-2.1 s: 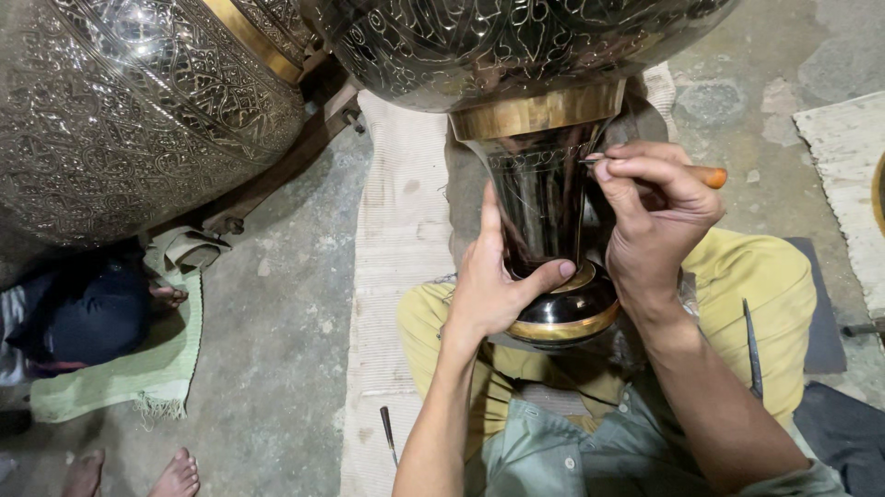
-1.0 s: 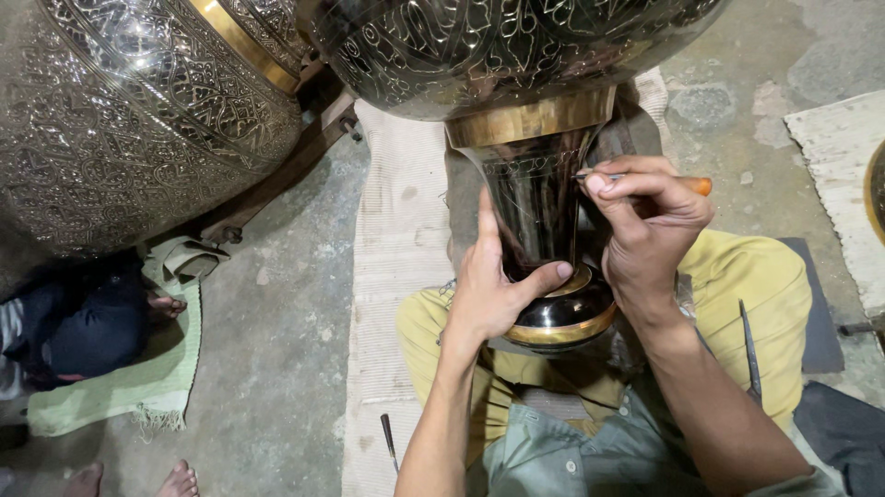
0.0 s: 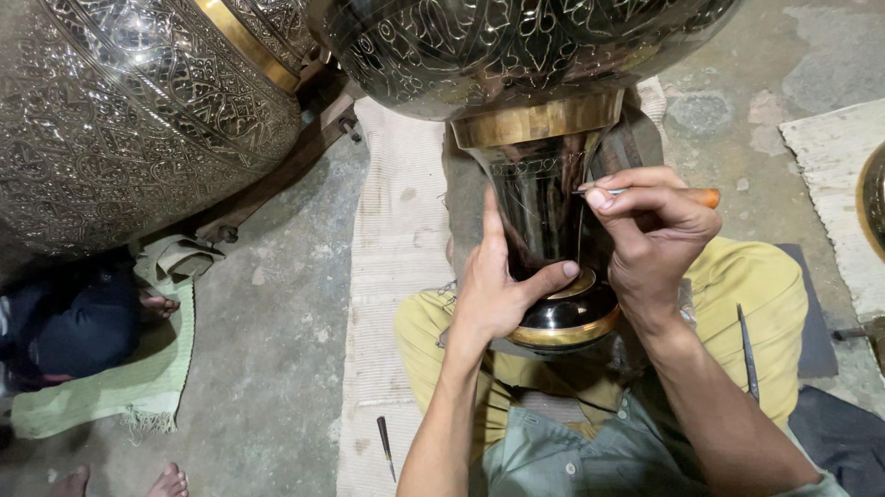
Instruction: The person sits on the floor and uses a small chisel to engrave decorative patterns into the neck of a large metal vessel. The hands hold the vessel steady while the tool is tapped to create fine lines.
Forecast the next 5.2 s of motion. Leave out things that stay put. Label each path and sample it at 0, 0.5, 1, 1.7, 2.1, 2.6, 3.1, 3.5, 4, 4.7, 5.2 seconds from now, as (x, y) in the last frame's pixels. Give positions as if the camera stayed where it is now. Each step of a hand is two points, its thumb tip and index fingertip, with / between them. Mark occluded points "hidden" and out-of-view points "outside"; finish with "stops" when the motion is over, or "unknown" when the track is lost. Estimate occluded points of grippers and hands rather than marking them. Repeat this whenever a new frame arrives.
engraving chisel with orange wooden handle: (653, 193) (651, 199) (650, 200) (651, 205) (651, 207) (651, 211) (652, 214) (650, 219) (651, 217) (641, 227) (653, 190)
right hand: (595, 190)/(602, 206) (594, 196)/(601, 215) (595, 198)/(601, 217) (591, 201)/(603, 221) (595, 203)/(605, 216) (594, 204)/(603, 217) (593, 209)/(598, 225) (593, 211)/(597, 228) (592, 212)/(599, 225) (587, 225)/(584, 237) (592, 182)/(586, 198)

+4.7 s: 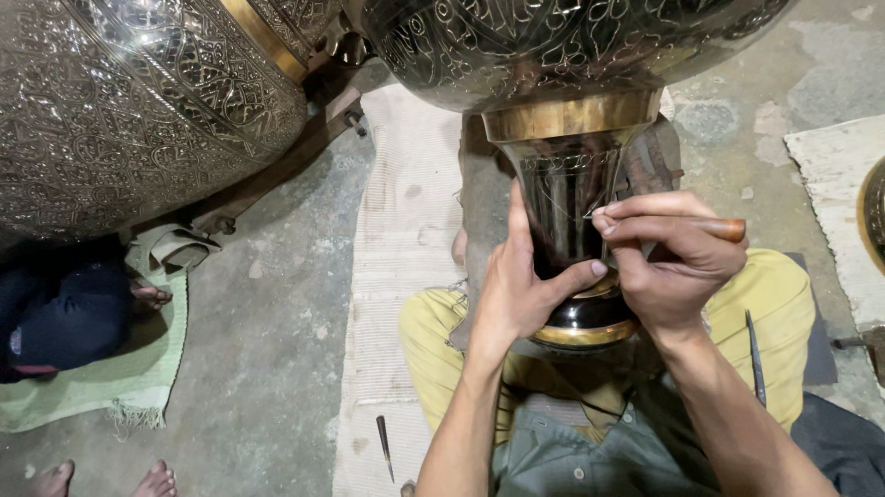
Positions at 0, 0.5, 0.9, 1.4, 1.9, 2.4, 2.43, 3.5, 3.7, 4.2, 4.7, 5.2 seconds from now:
engraving chisel with orange wooden handle: (668, 222) (684, 185) (631, 159) (621, 157) (621, 154) (621, 147) (622, 147) (634, 146) (630, 147) (643, 149) (647, 153) (650, 152)
large black engraved metal vase with gold bands: (571, 110) (573, 103) (574, 98) (575, 94) (577, 93) (575, 94) (575, 94) (573, 99) stops
right hand: (612, 220)/(610, 231) (621, 177)/(615, 192) (578, 180)/(560, 175) (577, 169)/(556, 171) (580, 173)/(560, 174) (587, 170)/(561, 177) (588, 169)/(562, 177) (592, 181)/(574, 185) (592, 179)/(570, 182) (604, 183)/(583, 186) (607, 185)/(588, 190) (606, 188)/(587, 195)

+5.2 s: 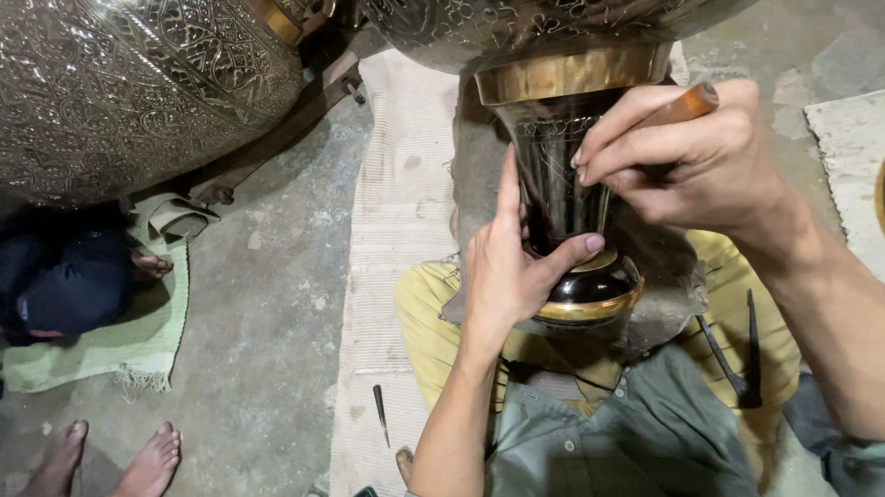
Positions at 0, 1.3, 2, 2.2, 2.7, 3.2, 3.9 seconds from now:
engraving chisel with orange wooden handle: (654, 121) (691, 145) (686, 149) (686, 151) (682, 155) stops
right hand: (607, 161)/(586, 168) (637, 140)/(656, 134) (628, 146)/(643, 134) (628, 149)/(643, 140) (625, 153)/(640, 148) (627, 154)/(639, 149) (627, 154)/(636, 158)

